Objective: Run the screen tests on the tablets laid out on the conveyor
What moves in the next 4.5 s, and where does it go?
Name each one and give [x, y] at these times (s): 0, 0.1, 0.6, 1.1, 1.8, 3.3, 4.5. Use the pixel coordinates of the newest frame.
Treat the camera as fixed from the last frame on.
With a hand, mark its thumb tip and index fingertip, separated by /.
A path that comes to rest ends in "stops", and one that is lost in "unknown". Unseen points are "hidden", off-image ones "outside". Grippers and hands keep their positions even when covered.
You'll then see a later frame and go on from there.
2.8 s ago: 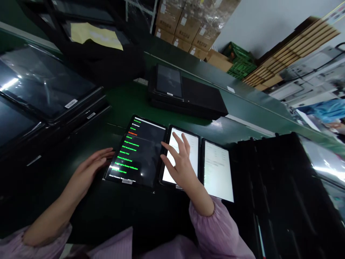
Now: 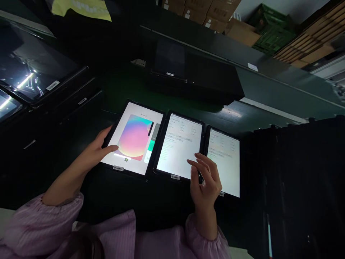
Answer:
left hand: [120, 141]/[113, 125] [118, 139]/[112, 126] [116, 152]/[110, 126] [115, 148]/[112, 126] [114, 145]/[112, 127] [109, 135]/[111, 129] [101, 133]/[109, 130]
right hand: [192, 165]/[187, 162] [192, 166]/[187, 162] [190, 166]/[186, 162] [190, 165]/[185, 162] [144, 177]/[141, 169] [154, 171]/[149, 166] [136, 173]/[131, 168]

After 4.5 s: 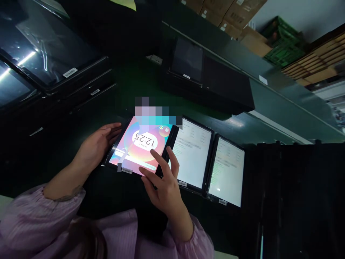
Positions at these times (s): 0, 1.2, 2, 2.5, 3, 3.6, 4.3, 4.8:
left hand: [113, 127]/[120, 125] [114, 127]/[121, 126] [117, 128]/[121, 125] [119, 128]/[121, 125] [119, 129]/[121, 125] [119, 128]/[122, 124] [123, 131]/[122, 121] [126, 165]/[116, 127]
right hand: [146, 174]/[142, 168] [156, 142]/[155, 131] [153, 158]/[150, 149] [157, 157]/[153, 151] [150, 160]/[149, 149] [148, 162]/[149, 148] [193, 183]/[186, 180] [225, 196]/[217, 188]

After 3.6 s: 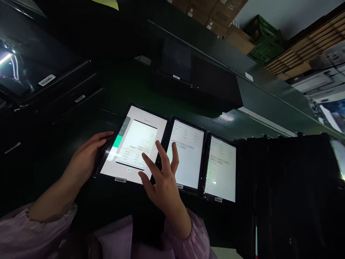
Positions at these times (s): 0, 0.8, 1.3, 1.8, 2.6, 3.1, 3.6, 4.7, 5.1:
left hand: [109, 138]/[112, 132] [114, 140]/[113, 128] [119, 175]/[106, 135] [125, 166]/[96, 124] unknown
right hand: [142, 170]/[143, 156] [189, 186]/[182, 184] [220, 196]/[212, 189] [239, 210]/[228, 202] [233, 193]/[223, 185] [226, 193]/[215, 189] [185, 189]/[179, 180] [202, 191]/[192, 183] [226, 187]/[216, 179]

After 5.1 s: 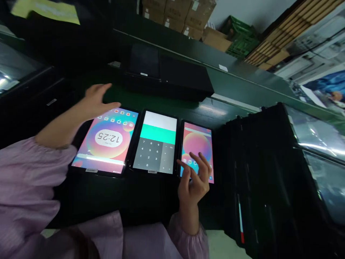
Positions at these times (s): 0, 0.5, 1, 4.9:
left hand: [120, 105]/[109, 86] [88, 111]/[88, 101] unknown
right hand: [187, 166]/[179, 160] [209, 144]/[200, 144] [195, 169]/[188, 177] [211, 148]/[205, 143]

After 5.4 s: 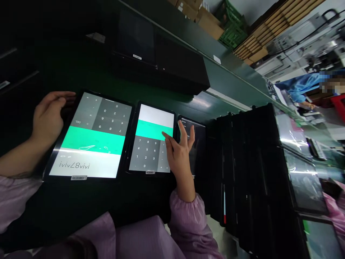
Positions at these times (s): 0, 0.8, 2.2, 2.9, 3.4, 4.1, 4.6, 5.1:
left hand: [65, 102]/[75, 93] [66, 103]/[76, 97] [67, 103]/[75, 96] [68, 108]/[79, 99] [69, 110]/[80, 100] stops
right hand: [168, 139]/[163, 133] [166, 143]/[157, 141] [168, 140]/[161, 133] [97, 150]/[90, 145] [86, 149]/[83, 148] [75, 153]/[70, 148] [75, 151]/[67, 146] [115, 141]/[110, 140]

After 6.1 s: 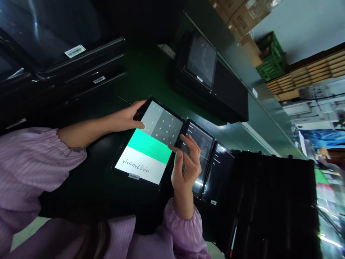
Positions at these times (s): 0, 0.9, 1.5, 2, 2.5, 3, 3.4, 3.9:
left hand: [144, 127]/[153, 102] [144, 113]/[152, 98] [145, 111]/[151, 98] [144, 110]/[149, 98] [145, 110]/[149, 99] [145, 110]/[150, 99] [143, 126]/[150, 94] [144, 124]/[151, 96]
right hand: [180, 152]/[169, 145] [154, 152]/[145, 145] [147, 150]/[139, 143] [188, 149]/[180, 139] [173, 148]/[165, 138] [182, 150]/[173, 143] [154, 152]/[146, 145] [149, 150]/[142, 145]

